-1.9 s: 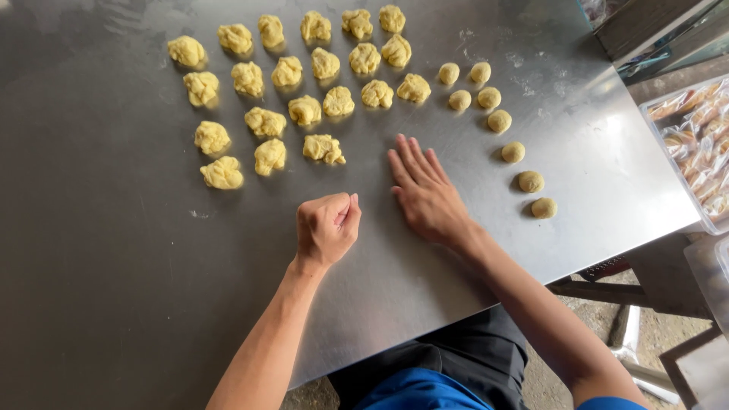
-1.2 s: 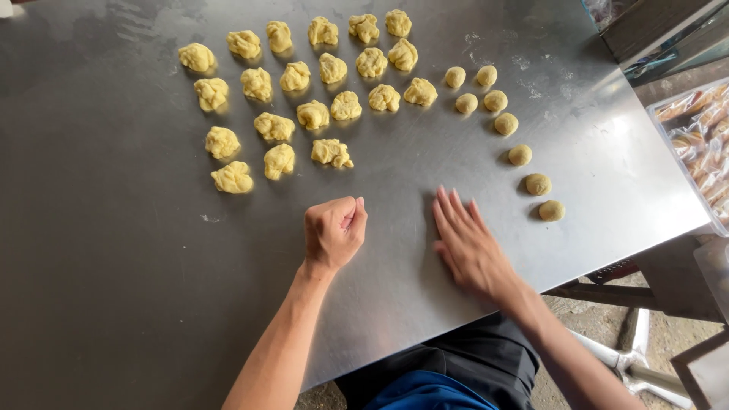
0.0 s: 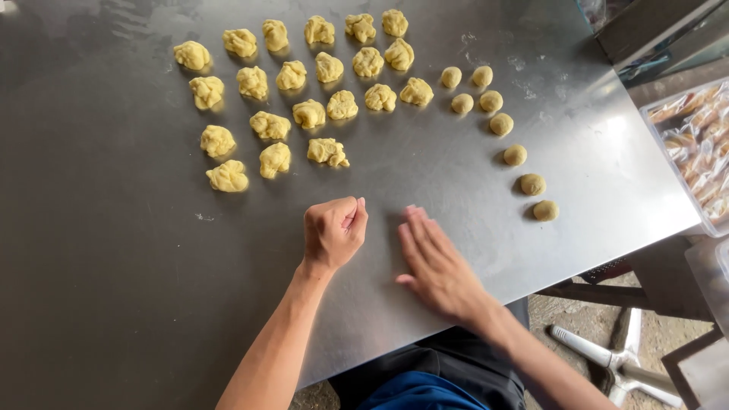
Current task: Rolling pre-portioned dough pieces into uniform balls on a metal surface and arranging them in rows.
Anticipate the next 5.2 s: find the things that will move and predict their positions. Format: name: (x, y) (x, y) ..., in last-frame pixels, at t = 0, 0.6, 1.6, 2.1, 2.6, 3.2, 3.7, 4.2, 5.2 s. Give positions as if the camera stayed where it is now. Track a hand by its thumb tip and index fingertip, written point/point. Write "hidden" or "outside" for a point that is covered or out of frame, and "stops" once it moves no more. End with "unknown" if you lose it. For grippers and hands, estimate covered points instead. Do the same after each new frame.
right hand: (393, 279)/(399, 227) (381, 275)/(386, 223) (426, 220)/(429, 181) (417, 187)/(419, 149) (375, 201)/(379, 157) (367, 204)/(366, 156) (379, 251)/(383, 201) (417, 239)/(420, 198) (387, 188)/(389, 143)

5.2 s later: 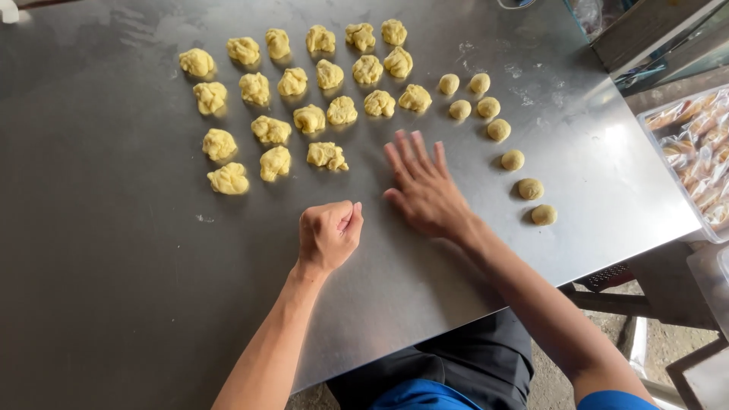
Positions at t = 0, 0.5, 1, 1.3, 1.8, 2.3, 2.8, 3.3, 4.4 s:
right hand: (385, 192)/(387, 148) (361, 238)/(360, 186) (387, 261)/(386, 217) (407, 188)/(405, 148) (366, 217)/(363, 178) (380, 247)/(376, 208) (404, 229)/(412, 190) (448, 198)/(441, 175) (414, 246)/(420, 196)

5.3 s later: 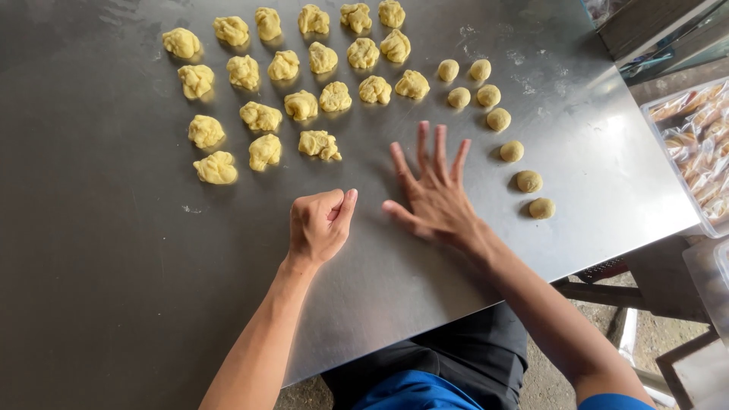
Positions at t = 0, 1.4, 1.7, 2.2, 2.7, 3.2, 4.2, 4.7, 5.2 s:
right hand: (380, 204)/(391, 141) (409, 257)/(417, 205) (387, 199)/(383, 158) (371, 210)/(369, 171) (370, 231)/(363, 192) (375, 243)/(367, 207) (370, 256)/(365, 225) (368, 249)/(363, 221) (374, 258)/(369, 228)

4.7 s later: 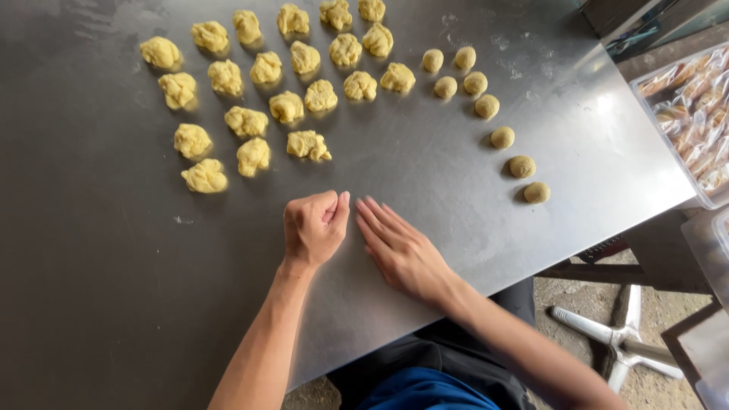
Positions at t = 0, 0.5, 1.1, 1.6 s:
right hand: (362, 247)/(355, 219) (368, 255)/(361, 225) (359, 231)/(353, 201) (348, 237)/(340, 207)

